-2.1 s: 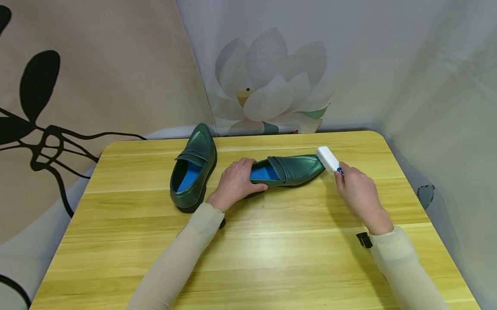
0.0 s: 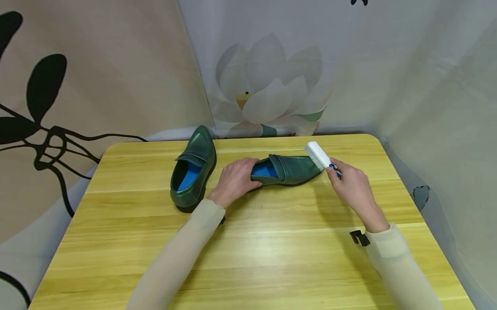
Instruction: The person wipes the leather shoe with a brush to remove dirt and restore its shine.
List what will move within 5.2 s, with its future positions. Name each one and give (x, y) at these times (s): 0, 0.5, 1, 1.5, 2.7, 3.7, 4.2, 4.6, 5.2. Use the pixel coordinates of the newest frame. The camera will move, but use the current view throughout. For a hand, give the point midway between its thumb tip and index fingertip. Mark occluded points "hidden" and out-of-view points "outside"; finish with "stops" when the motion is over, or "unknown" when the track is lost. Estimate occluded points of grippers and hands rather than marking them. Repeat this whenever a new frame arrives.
green leather loafer: (280, 170) (279, 160) (281, 160) (281, 164) (284, 172) (287, 176) stops
white brush with blue handle: (323, 159) (325, 159) (322, 157) (320, 157) (325, 164) (333, 164) (339, 165) (339, 167) (301, 165)
left hand: (256, 172) (256, 162) (258, 167) (260, 172) (260, 176) (254, 180) stops
right hand: (324, 163) (326, 163) (323, 160) (322, 161) (327, 168) (332, 168) (339, 170) (340, 171) (305, 170)

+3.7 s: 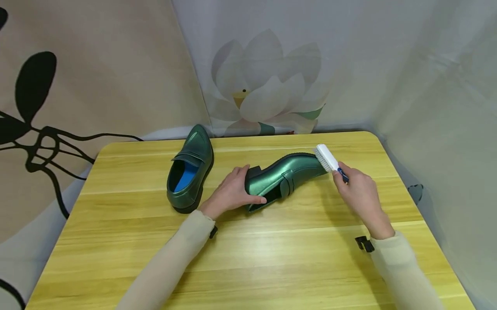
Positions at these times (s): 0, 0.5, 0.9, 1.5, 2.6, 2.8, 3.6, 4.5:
white brush with blue handle: (332, 163) (338, 164) (338, 166) (299, 164) (311, 160) (297, 162) (319, 163) (334, 169)
right hand: (331, 167) (338, 168) (339, 170) (303, 169) (314, 163) (303, 164) (322, 167) (336, 173)

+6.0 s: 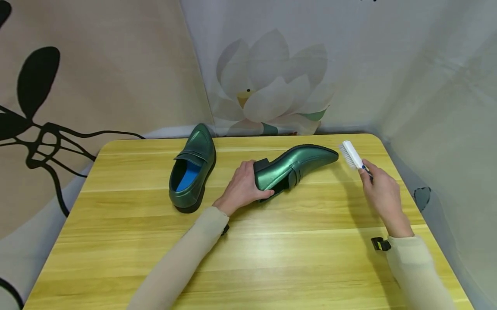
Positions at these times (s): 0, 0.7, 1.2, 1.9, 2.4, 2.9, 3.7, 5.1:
white brush with blue handle: (355, 159) (332, 155) (318, 158) (305, 166) (333, 157) (309, 165) (317, 161) (286, 178)
left hand: (259, 176) (255, 180) (260, 179) (266, 179) (266, 179) (267, 180) stops
right hand: (357, 165) (334, 162) (323, 164) (312, 172) (334, 163) (316, 171) (320, 169) (293, 185)

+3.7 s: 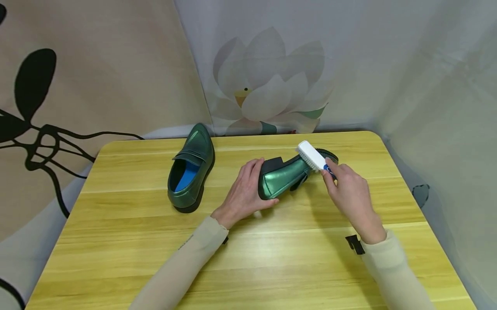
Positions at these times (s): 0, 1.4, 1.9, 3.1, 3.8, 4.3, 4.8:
white brush with blue handle: (315, 159) (284, 176) (285, 174) (281, 182) (288, 179) (300, 172) (290, 181)
right hand: (319, 167) (291, 184) (292, 181) (289, 189) (295, 187) (303, 181) (296, 189)

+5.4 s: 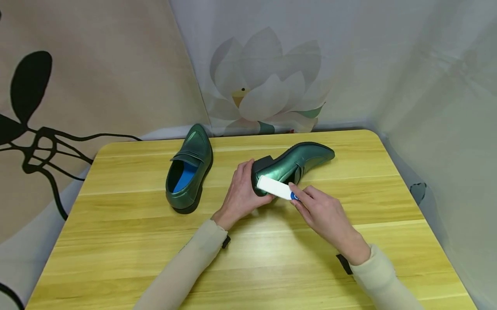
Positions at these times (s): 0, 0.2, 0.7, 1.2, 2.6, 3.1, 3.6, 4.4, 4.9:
green leather loafer: (290, 164) (292, 163) (290, 166) (289, 168) (287, 166) (285, 166) (283, 158) (277, 155) (278, 154)
white brush with blue handle: (279, 189) (289, 176) (325, 152) (308, 158) (341, 154) (300, 159) (315, 157) (326, 159) (325, 160)
left hand: (260, 176) (261, 176) (261, 176) (261, 178) (257, 179) (256, 179) (254, 168) (260, 154) (267, 157)
right hand: (287, 192) (295, 183) (326, 159) (313, 164) (341, 162) (306, 165) (318, 164) (327, 165) (328, 166)

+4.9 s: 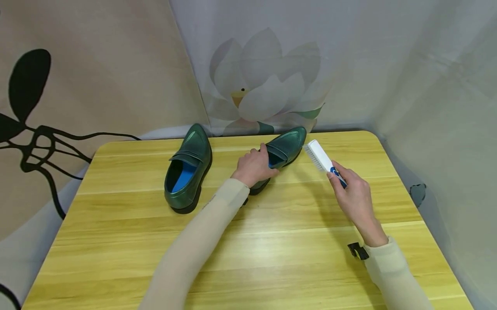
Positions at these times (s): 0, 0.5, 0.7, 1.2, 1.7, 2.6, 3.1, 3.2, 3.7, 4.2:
green leather loafer: (277, 155) (274, 151) (268, 149) (249, 144) (205, 129) (133, 145) (143, 164) (145, 165) (147, 167) (150, 159)
white brush with blue handle: (324, 161) (325, 160) (325, 160) (326, 160) (325, 161) (322, 161) (321, 162) (321, 162) (319, 164) (317, 169)
left hand: (266, 157) (260, 154) (255, 153) (232, 154) (185, 146) (115, 158) (126, 171) (128, 171) (132, 171) (149, 145)

